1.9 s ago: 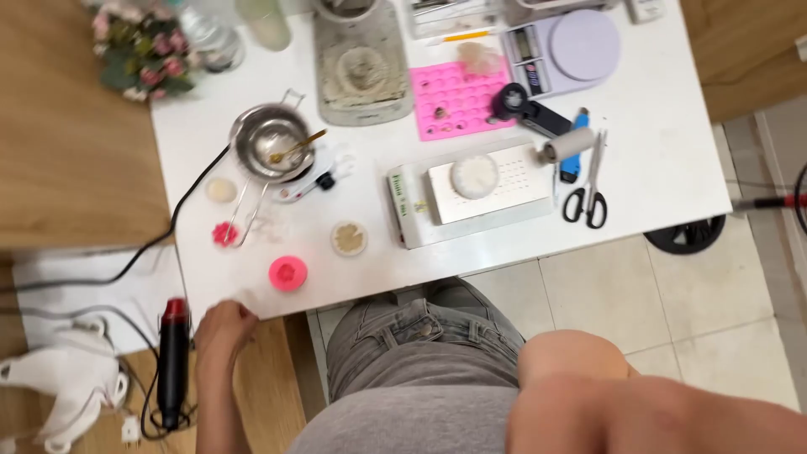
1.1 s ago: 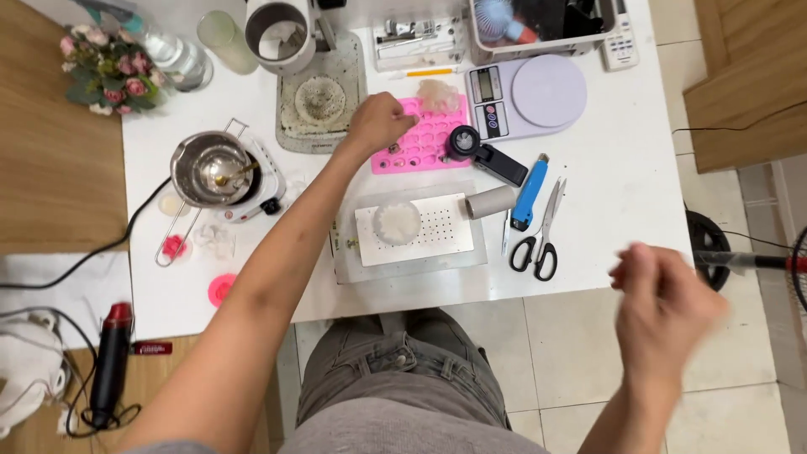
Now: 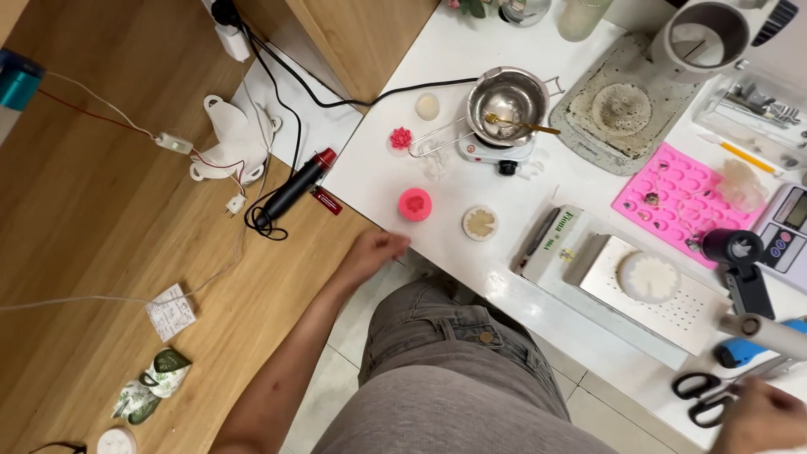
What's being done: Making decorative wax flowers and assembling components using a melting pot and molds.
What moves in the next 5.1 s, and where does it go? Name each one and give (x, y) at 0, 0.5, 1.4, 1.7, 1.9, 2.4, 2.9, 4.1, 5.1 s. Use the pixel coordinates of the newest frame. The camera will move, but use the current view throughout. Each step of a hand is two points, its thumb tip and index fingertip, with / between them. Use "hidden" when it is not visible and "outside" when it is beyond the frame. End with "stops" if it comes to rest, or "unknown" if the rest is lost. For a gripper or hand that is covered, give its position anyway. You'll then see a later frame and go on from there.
crumpled white tissue: (432, 161) (431, 160) (363, 121) (364, 118) (362, 121) (365, 121) (379, 123) (466, 79) (478, 89)
metal tweezers: hidden hidden (497, 113) (498, 112) (499, 114) (510, 114) (536, 113) (507, 71) (521, 26)
left hand: (408, 246)/(411, 246) (438, 159)/(444, 139) (368, 120)/(370, 110) (371, 115)/(373, 107) (368, 119)/(371, 111) (371, 117)/(375, 112) (378, 114)/(390, 108) (463, 76)/(466, 56) (455, 70)/(485, 64)
right hand: (749, 380)/(753, 388) (747, 358)/(750, 351) (518, 115)/(522, 117) (515, 116)/(520, 118) (520, 118)/(522, 119) (537, 120)/(532, 117) (561, 132)/(561, 120) (562, 87)/(559, 74) (553, 48)/(557, 23)

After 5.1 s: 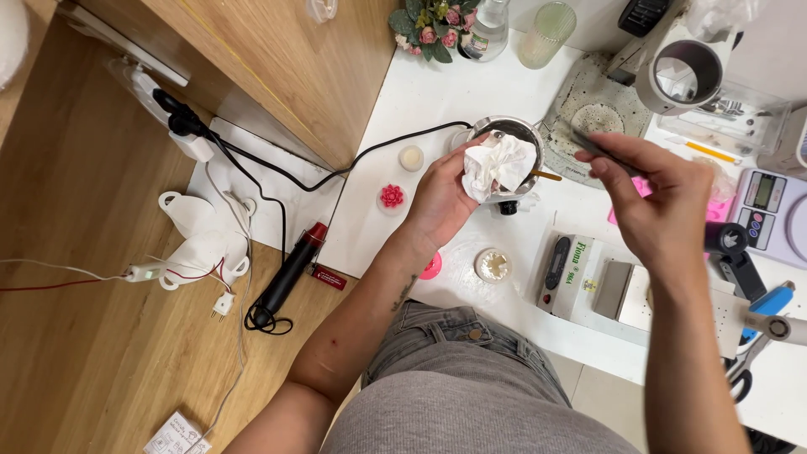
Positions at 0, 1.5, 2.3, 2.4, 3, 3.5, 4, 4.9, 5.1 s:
crumpled white tissue: (498, 165) (513, 177) (511, 178) (509, 178) (501, 189) (410, 195) (400, 219) (396, 258) (383, 265)
metal tweezers: (601, 151) (544, 154) (550, 133) (550, 133) (614, 75) (716, 134) (652, 191) (507, 157) (484, 152)
small silver ring: hidden hidden (524, 123) (523, 123) (592, 57) (689, 120) (633, 189) hidden hidden
left hand: (467, 147)/(494, 135) (501, 155)/(513, 136) (510, 157)/(502, 128) (510, 158)/(502, 129) (496, 174)/(489, 142) (411, 186)/(406, 172) (387, 203)/(381, 195) (371, 250)/(369, 241) (360, 259)/(359, 251)
right hand: (607, 148)/(606, 121) (555, 152)/(568, 159) (567, 141)/(587, 151) (567, 135)/(589, 149) (635, 93)/(649, 112) (749, 128)/(757, 144) (664, 189)/(674, 191) (521, 159)/(521, 153) (501, 159)/(494, 156)

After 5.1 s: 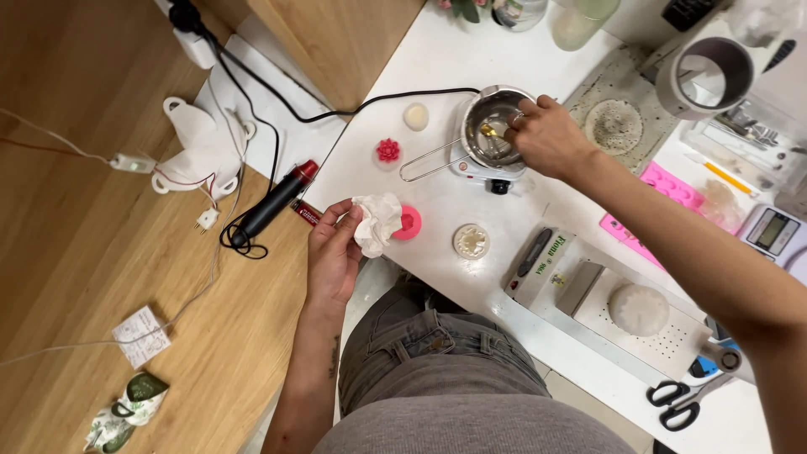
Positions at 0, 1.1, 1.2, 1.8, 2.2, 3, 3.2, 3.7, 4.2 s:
crumpled white tissue: (377, 222) (474, 147) (490, 148) (495, 169) (484, 150) (422, 179) (422, 185) (409, 196) (413, 189)
metal tweezers: (507, 131) (512, 144) (520, 145) (536, 169) (629, 178) (696, 210) (646, 184) (503, 135) (504, 134)
left hand: (355, 210)/(356, 202) (442, 140)/(446, 133) (468, 140)/(468, 127) (495, 153)/(487, 149) (468, 149)/(469, 131) (408, 172)/(402, 169) (405, 174)/(401, 171) (381, 186)/(394, 186) (394, 187)/(402, 180)
right hand: (523, 142)/(517, 137) (527, 146)/(521, 143) (530, 150)/(525, 149) (538, 172)/(536, 169) (627, 176)/(624, 173) (711, 221)/(711, 216) (667, 189)/(663, 186) (513, 133)/(519, 132) (516, 132)/(519, 131)

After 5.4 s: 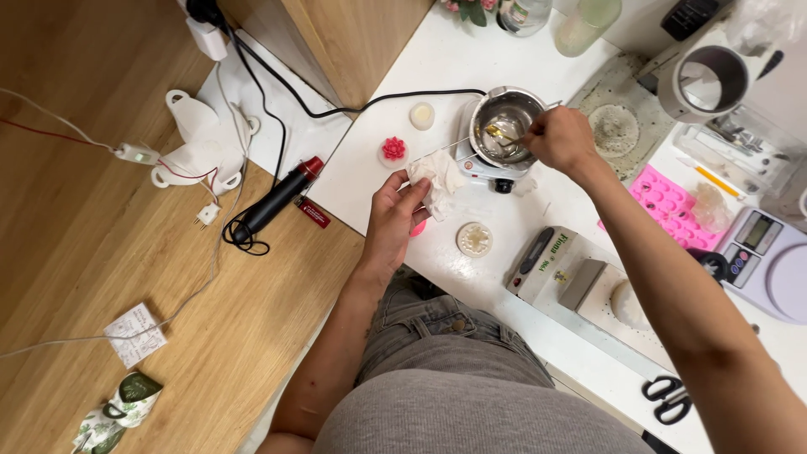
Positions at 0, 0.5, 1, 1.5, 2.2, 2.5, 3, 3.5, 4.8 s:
crumpled white tissue: (436, 182) (474, 161) (484, 160) (425, 174) (424, 183) (418, 193) (407, 204) (411, 206) (471, 169)
metal tweezers: (518, 140) (521, 171) (531, 181) (703, 212) (637, 180) (526, 147) (509, 140) (522, 138) (568, 178)
left hand: (425, 181)/(428, 172) (470, 170)/(476, 154) (481, 168)/(488, 157) (424, 178)/(429, 168) (415, 182)/(420, 175) (405, 185)/(419, 183) (399, 203)/(407, 196) (407, 202)/(415, 195) (472, 177)/(482, 165)
right hand: (530, 142)/(531, 140) (533, 171)/(529, 176) (544, 182)/(544, 189) (724, 214)/(715, 212) (659, 189)/(657, 189) (536, 147)/(540, 142) (514, 144)/(524, 138) (531, 130)/(531, 130) (587, 183)/(580, 185)

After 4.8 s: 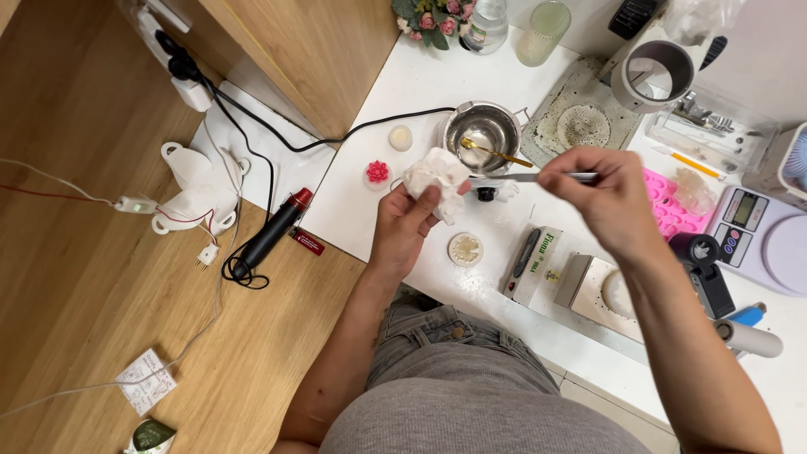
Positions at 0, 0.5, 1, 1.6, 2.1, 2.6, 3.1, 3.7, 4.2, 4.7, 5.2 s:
crumpled white tissue: (436, 179) (390, 201) (401, 204) (373, 223) (372, 219) (409, 182) (438, 180) (442, 197) (435, 197) (444, 198) (454, 196)
metal tweezers: (526, 177) (649, 214) (600, 162) (485, 140) (487, 139) (502, 154) (505, 161) (495, 185) (517, 205) (543, 195) (506, 187)
left hand: (437, 186)/(447, 175) (390, 198)/(396, 187) (397, 196)/(405, 187) (367, 227)/(371, 211) (368, 221)/(373, 208) (411, 204)/(410, 176) (443, 203)/(439, 173) (454, 207)/(456, 191) (421, 186)/(441, 188) (431, 186)/(443, 180) (419, 179)/(464, 156)
right hand: (543, 179)/(537, 181) (670, 216)/(673, 214) (622, 165)/(623, 160) (497, 150)/(483, 147) (501, 148)/(503, 144) (512, 145)/(509, 144) (504, 169)/(499, 171) (497, 185)/(495, 187) (532, 203)/(527, 204) (561, 200)/(557, 197) (521, 192)/(522, 191)

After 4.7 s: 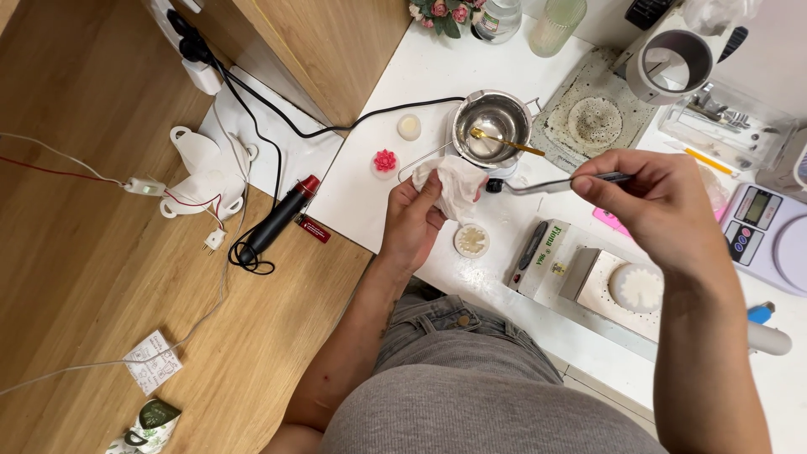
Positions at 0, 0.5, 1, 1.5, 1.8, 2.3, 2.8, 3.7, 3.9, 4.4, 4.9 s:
crumpled white tissue: (453, 187) (463, 185) (452, 194) (457, 206) (459, 204) (436, 185) (417, 206) (403, 224) (403, 227) (436, 222) (479, 173)
metal tweezers: (555, 185) hidden (499, 190) hidden hidden (725, 160) (684, 211) (552, 168) (561, 170) (584, 175) (584, 175)
left hand: (439, 174)/(452, 168) (428, 166)/(474, 143) (418, 172)/(473, 140) (424, 175)/(476, 153) (429, 175)/(480, 155) (403, 173)/(443, 157) (414, 197)/(418, 179) (371, 199)/(384, 201) (367, 187)/(386, 195) (411, 185)/(423, 165) (450, 132)/(473, 110)
right hand: (574, 191)/(570, 188) (533, 181)/(534, 180) (516, 197)/(519, 188) (522, 190)/(519, 193) (514, 193)/(506, 196) (713, 193)/(713, 181) (667, 216)/(674, 214) (559, 185)/(558, 181) (538, 201)/(549, 189) (623, 207)/(635, 198) (510, 173)/(515, 137)

